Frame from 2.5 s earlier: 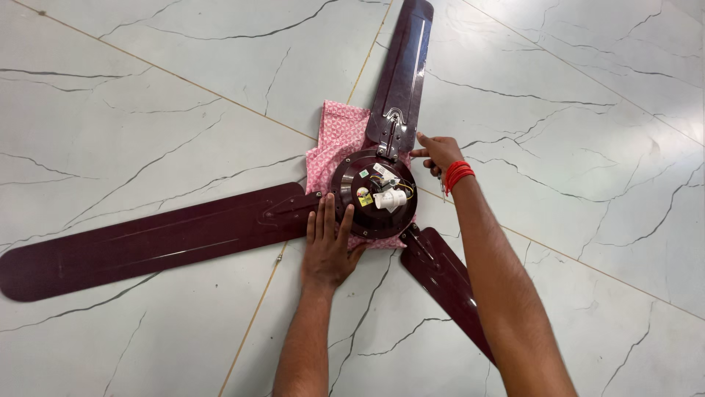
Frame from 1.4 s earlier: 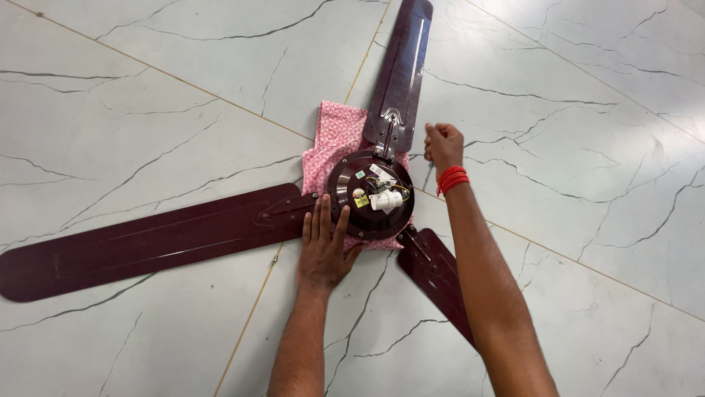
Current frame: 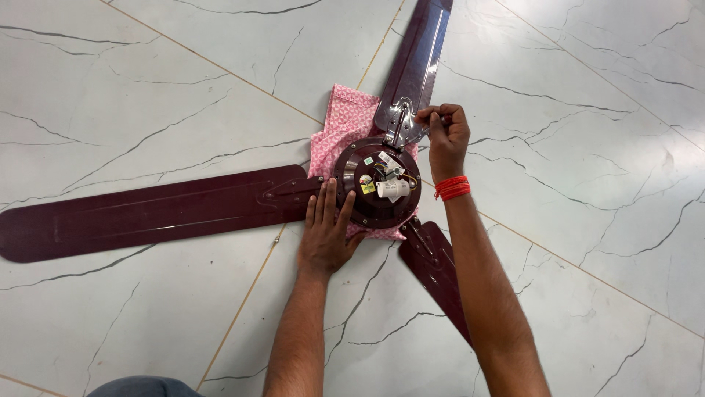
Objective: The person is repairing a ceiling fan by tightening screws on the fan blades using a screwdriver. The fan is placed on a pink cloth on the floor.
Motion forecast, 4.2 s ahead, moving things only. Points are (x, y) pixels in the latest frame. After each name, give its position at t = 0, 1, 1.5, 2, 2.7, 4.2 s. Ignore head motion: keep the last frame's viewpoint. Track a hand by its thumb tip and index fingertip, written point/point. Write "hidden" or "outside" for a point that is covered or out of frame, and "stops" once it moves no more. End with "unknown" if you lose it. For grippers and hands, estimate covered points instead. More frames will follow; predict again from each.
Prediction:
right hand: (434, 115)/(434, 113) (425, 127)/(433, 99) (425, 132)/(438, 130) (430, 130)/(413, 112) (414, 115)/(419, 111) (412, 121)/(415, 113)

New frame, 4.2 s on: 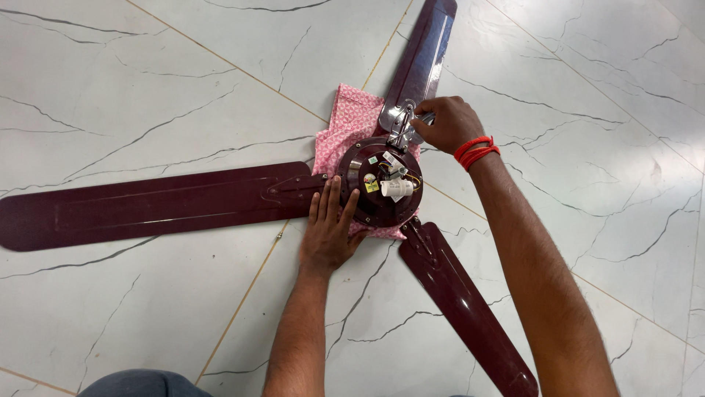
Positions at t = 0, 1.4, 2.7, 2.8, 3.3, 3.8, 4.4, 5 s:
screwdriver with red cap: (422, 120) (435, 140) (439, 147) (443, 151) (439, 265) (381, 262) (376, 259) (382, 257)
right hand: (414, 122)/(417, 115) (427, 127)/(426, 132) (427, 139)/(428, 134) (431, 145)/(433, 139) (441, 256)/(426, 251) (361, 262)/(378, 253) (360, 261)/(376, 248) (359, 261)/(380, 245)

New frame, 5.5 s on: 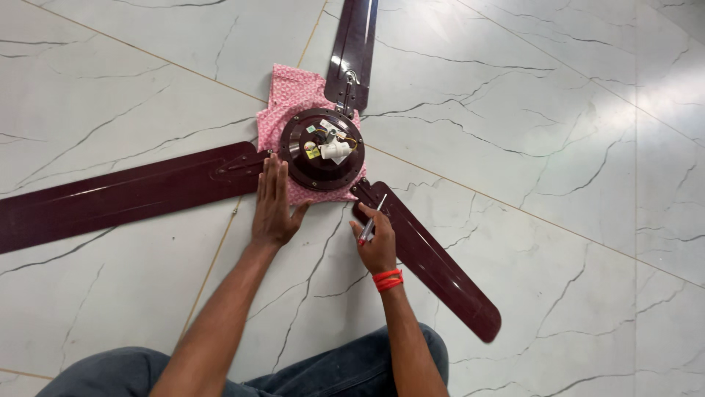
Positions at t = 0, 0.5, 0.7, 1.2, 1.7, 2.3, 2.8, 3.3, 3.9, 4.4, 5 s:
screwdriver with red cap: (371, 223) (373, 202) (375, 200) (373, 191) (368, 193) (369, 192) (369, 191) (372, 189) (376, 187) (372, 193) (370, 191)
small metal screw: hidden hidden hidden hidden hidden hidden (339, 196) (339, 196) (352, 248) (334, 240) (311, 231)
maroon fan blade: (436, 260) (444, 269) (446, 267) (437, 252) (433, 251) (425, 247) (418, 250) (422, 250) (425, 251) (431, 251) (424, 254)
left hand: (314, 198)/(283, 158) (310, 231)/(296, 189) (309, 240)/(298, 199) (314, 241)/(307, 209) (313, 247)/(308, 217) (312, 249)/(307, 221) (311, 250)/(306, 223) (317, 258)/(317, 229) (355, 261)/(355, 248) (322, 264)/(332, 257) (309, 224)/(307, 220)
right hand: (350, 223)/(363, 206) (358, 206)/(373, 188) (354, 205)/(373, 189) (354, 200)/(368, 181) (346, 200)/(364, 179) (349, 196)/(366, 183) (350, 193)/(364, 183) (344, 203)/(365, 181) (346, 207)/(374, 172) (345, 205)/(367, 179) (347, 200)/(363, 180)

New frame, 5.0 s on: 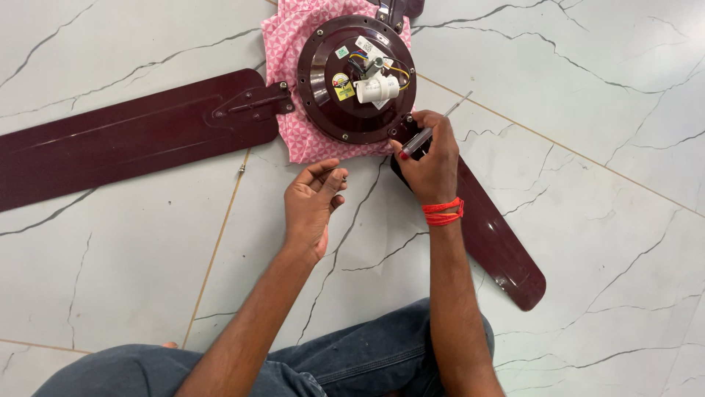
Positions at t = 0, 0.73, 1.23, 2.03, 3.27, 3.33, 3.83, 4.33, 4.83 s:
screwdriver with red cap: (424, 136) (421, 139) (419, 139) (434, 141) (424, 129) (427, 131) (420, 125) (385, 138) (394, 131)
small metal screw: (343, 180) (343, 178) (343, 176) (345, 169) (398, 113) (401, 114) (398, 111) hidden hidden
maroon fan blade: (481, 227) (477, 226) (479, 224) (466, 226) stops
left hand: (341, 172)/(337, 165) (340, 173)/(334, 161) (340, 172)/(335, 162) (343, 170)/(336, 158) (349, 167)/(331, 116) stops
right hand: (390, 143)/(419, 120) (389, 143)/(417, 118) (390, 142)/(416, 120) (394, 142)/(427, 127) (403, 115)/(418, 117) (405, 115)/(423, 115) (406, 116)/(420, 113) (376, 125)/(377, 118) (384, 124)/(385, 112)

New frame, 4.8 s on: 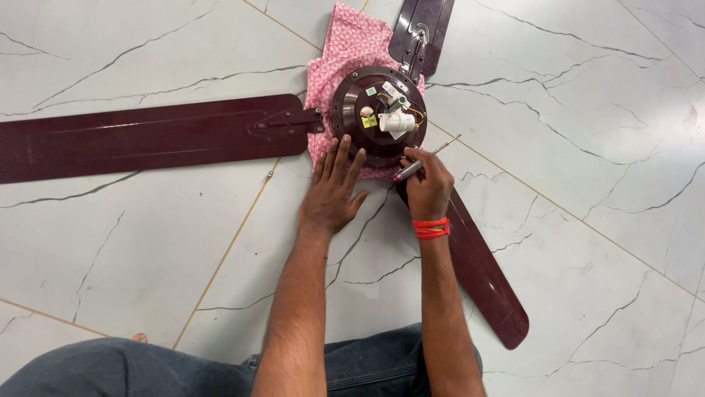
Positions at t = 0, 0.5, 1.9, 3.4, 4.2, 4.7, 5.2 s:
screwdriver with red cap: (415, 167) (412, 170) (415, 167) (447, 154) (440, 154) (439, 156) (434, 152)
right hand: (406, 160)/(409, 150) (403, 161)/(408, 154) (411, 162)/(410, 152) (431, 152)/(464, 137) (423, 154)/(466, 129) (425, 148)/(453, 131) (424, 155)/(450, 136)

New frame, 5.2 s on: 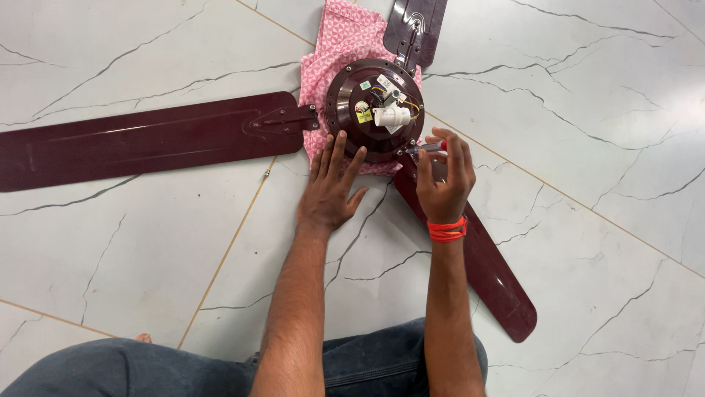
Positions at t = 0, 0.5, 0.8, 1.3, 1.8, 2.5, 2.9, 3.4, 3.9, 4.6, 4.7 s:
screwdriver with red cap: (431, 148) (428, 150) (429, 149) (457, 143) (446, 142) (443, 140) (498, 155) (456, 183) (458, 183) (427, 152) (428, 150)
maroon fan blade: (476, 250) (476, 250) (476, 250) (476, 250) (476, 250) (476, 250) (476, 250) (488, 258) (491, 265) (474, 246) (474, 246)
left hand: (368, 190)/(364, 146) (368, 190)/(364, 147) (368, 190)/(364, 147) (367, 191)/(365, 148) (368, 192)/(365, 148) (367, 191)/(364, 148) (367, 192)/(365, 148) (367, 192)/(377, 158) stops
right hand: (420, 151)/(446, 131) (416, 148)/(445, 126) (420, 149)/(442, 132) (447, 144)/(482, 131) (440, 145)/(468, 130) (435, 140)/(459, 123) (485, 147)/(515, 129) (436, 176)/(449, 187) (434, 178)/(454, 179) (411, 144)/(422, 136) (412, 143)/(423, 137)

